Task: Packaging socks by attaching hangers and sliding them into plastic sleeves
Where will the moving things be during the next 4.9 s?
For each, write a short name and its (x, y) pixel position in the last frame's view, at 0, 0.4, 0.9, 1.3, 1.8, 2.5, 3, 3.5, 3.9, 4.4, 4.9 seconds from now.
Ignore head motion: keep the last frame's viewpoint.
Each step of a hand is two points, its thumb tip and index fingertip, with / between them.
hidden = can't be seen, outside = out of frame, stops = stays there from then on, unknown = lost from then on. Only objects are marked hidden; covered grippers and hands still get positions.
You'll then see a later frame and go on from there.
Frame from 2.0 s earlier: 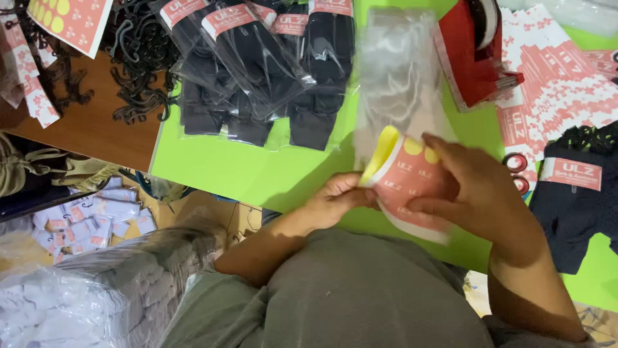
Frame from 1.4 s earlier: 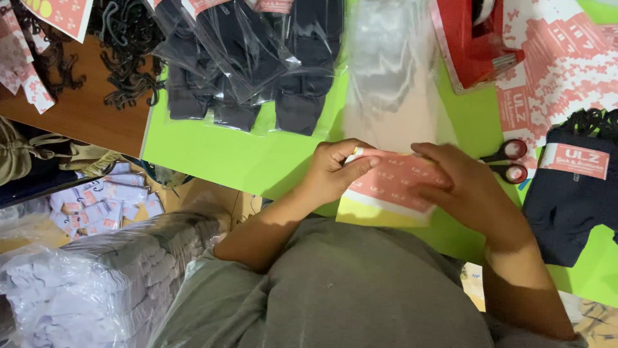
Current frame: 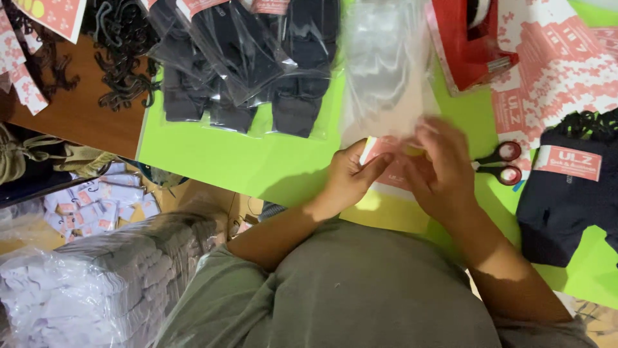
bagged black sock pair: (237, 46) (237, 46) (226, 49) (317, 66) (367, 64) (421, 85) (391, 80) (360, 75) hidden hidden hidden
bagged black sock pair: (311, 31) (311, 31) (309, 34) (371, 69) (357, 62) (339, 53) (362, 70) (395, 82) (383, 88) hidden hidden
bagged black sock pair: (297, 102) (297, 102) (297, 102) (297, 102) (297, 102) (297, 102) (297, 102) (307, 78) (305, 69) (342, 78) (383, 85)
bagged black sock pair: hidden hidden (252, 41) (252, 41) (252, 41) (252, 41) (252, 41) (252, 41) (252, 41) (252, 41) (282, 50)
left hand: (392, 155)/(392, 154) (386, 168)/(375, 146) (217, 61)/(202, 51) (301, 110)/(280, 54) (354, 100)/(342, 55) (334, 73)/(319, 60) (347, 96)/(334, 50) (298, 80)/(268, 53) (286, 81)/(282, 58) (323, 95)/(307, 52) (274, 67)/(265, 56)
right hand: (400, 156)/(416, 129) (342, 156)/(362, 92) (321, 68)/(303, 57) (414, 111)/(456, 42) (356, 98)/(402, 21) (437, 109)/(480, 45) (369, 105)/(373, 22) (407, 98)/(451, 22) (398, 99)/(379, 96) (340, 109)/(378, 41) (397, 106)/(406, 67)

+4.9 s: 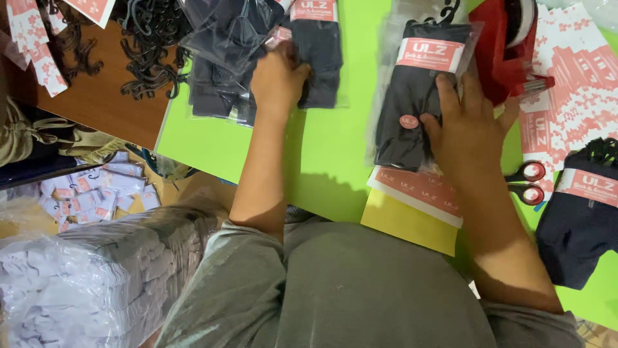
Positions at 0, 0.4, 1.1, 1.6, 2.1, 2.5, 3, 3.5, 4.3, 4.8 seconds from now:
pink sticker sheet with yellow backing: (413, 205) (413, 205) (413, 205) (413, 205) (413, 205) (413, 205) (413, 205) (408, 174) (436, 185) (414, 199)
bagged black sock pair: (417, 97) (427, 97) (439, 96) (438, 92) (438, 100) (376, 119) hidden hidden hidden hidden
bagged black sock pair: (317, 53) (359, 78) (383, 95) (384, 97) (382, 107) (330, 117) hidden hidden hidden hidden
left hand: (304, 70)/(295, 58) (346, 115)/(318, 50) (363, 112)/(356, 70) (386, 108)/(378, 94) (388, 120)/(392, 108) (338, 131)/(344, 117) unknown
right hand: (428, 118)/(442, 81) (465, 105)/(500, 55) (447, 98)/(467, 73) (422, 97)/(457, 59) (433, 121)/(472, 66) (439, 106)/(445, 82) (404, 171)/(394, 137) (448, 173)/(432, 149) (433, 183)/(433, 160) (459, 172)/(460, 167)

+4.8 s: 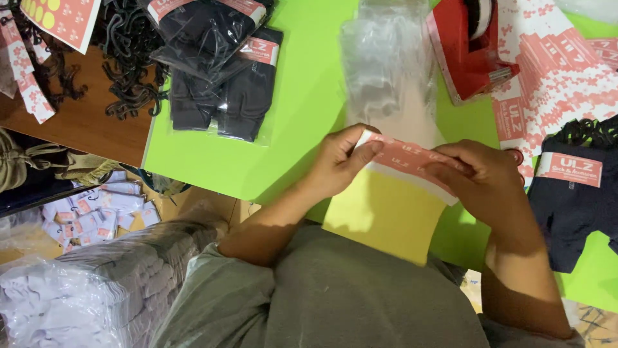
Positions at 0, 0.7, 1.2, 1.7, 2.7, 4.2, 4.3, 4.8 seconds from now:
pink sticker sheet with yellow backing: (388, 195) (375, 180) (360, 178) (342, 197) stops
bagged black sock pair: (217, 39) (217, 39) (217, 39) (217, 39) (265, 59) (302, 92) stops
bagged black sock pair: (182, 37) (182, 37) (182, 37) (182, 37) (182, 37) (195, 86) (201, 81) (320, 86)
left hand: (379, 144)/(384, 147) (371, 141)/(369, 148) (376, 142)/(377, 140) (310, 115)/(311, 100) (268, 83)/(265, 71) (183, 80)/(169, 68) (194, 95)/(170, 79) (319, 115)/(298, 73)
right hand: (433, 165)/(434, 161) (417, 150)/(414, 144) (385, 149)/(404, 118) (397, 138)/(402, 123) (396, 126)/(413, 80) (393, 98)/(400, 44) (383, 104)/(400, 43) (347, 124)/(341, 55)

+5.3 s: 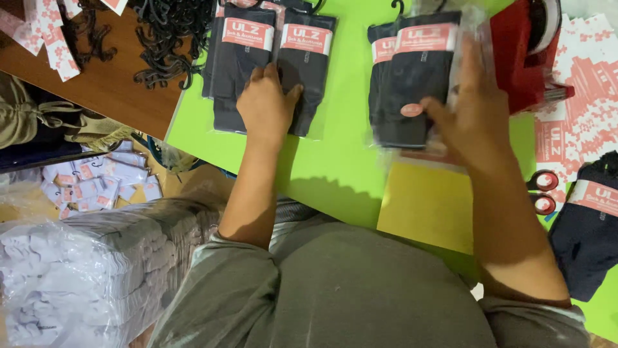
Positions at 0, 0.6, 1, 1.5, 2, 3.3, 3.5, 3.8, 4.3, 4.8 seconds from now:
pink sticker sheet with yellow backing: (428, 201) (428, 201) (428, 201) (428, 201) (428, 201) (428, 201) (428, 201) (441, 195) (460, 211) (423, 227)
bagged black sock pair: (420, 82) (420, 83) (420, 83) (420, 83) (426, 71) (432, 77) stops
bagged black sock pair: (302, 75) (316, 72) (367, 88) (350, 66) (322, 77) stops
bagged black sock pair: (239, 70) (239, 70) (239, 70) (239, 70) (239, 70) (392, 95) (361, 76) (359, 83) stops
left hand: (300, 89)/(275, 79) (294, 83)/(290, 60) (346, 94)/(351, 70) (339, 67)/(309, 22) (364, 87)/(355, 68) (373, 83)/(369, 54) (341, 56)/(303, 13) (419, 185)/(409, 205) (431, 204)/(442, 200) (420, 176)/(420, 173)
right hand: (424, 99)/(469, 33) (450, 107)/(444, 102) (423, 124)/(438, 72) (419, 90)/(456, 35) (437, 91)/(457, 55) (385, 119)/(392, 70) (421, 174)/(428, 116) (488, 171)/(474, 160) (447, 203)/(464, 160) (448, 176)/(451, 167)

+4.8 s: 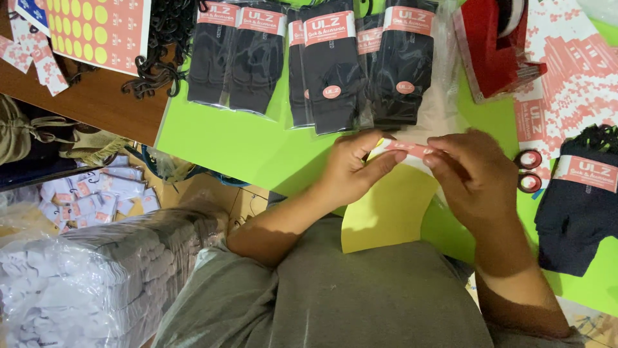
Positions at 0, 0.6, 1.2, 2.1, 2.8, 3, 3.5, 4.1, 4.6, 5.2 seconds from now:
pink sticker sheet with yellow backing: (394, 191) (382, 166) (376, 152) stops
bagged black sock pair: (211, 56) (211, 56) (210, 72) (214, 105) (242, 71) (294, 74) (296, 74) (315, 53) (304, 68) (311, 57)
bagged black sock pair: (256, 60) (256, 60) (252, 77) (241, 92) (288, 67) (350, 66) (354, 65) (382, 33) (384, 39) (383, 43)
left hand: (401, 156)/(401, 153) (369, 132)/(371, 108) (236, 84)/(194, 83) (227, 91)/(199, 71) (273, 72)/(253, 42) (337, 79)/(319, 39) (340, 77)/(322, 36) (319, 43)/(327, 30) (298, 44)/(279, 42) (327, 57)/(328, 47)
right hand: (429, 154)/(431, 146) (417, 139)/(421, 127) (433, 132)/(436, 112) (439, 123)/(467, 87) (424, 122)/(462, 55) (380, 104)/(401, 19) (359, 84)/outside (360, 89)/(341, 83) (413, 41)/(438, 24) (392, 54)/(389, 43)

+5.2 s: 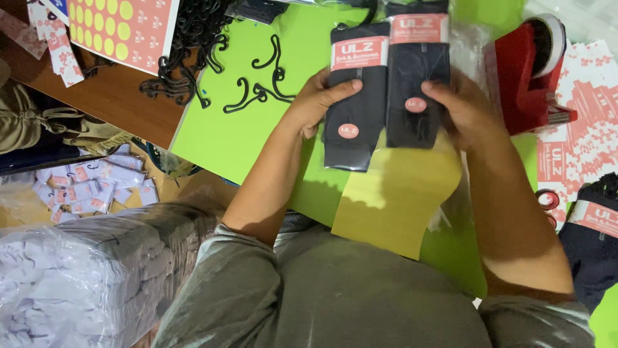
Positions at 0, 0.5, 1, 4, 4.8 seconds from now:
pink sticker sheet with yellow backing: (396, 198) (396, 198) (396, 198) (396, 198) (404, 177)
bagged black sock pair: (355, 97) (272, 52) (323, 85) hidden hidden
bagged black sock pair: (417, 77) (499, 71) (534, 65) hidden hidden
left hand: (360, 85)/(358, 72) (267, 42)/(239, 9) (317, 84)/(311, 67) outside unknown
right hand: (424, 87)/(421, 74) (483, 102)/(507, 55) (515, 82)/(545, 46) outside (431, 126)/(431, 90)

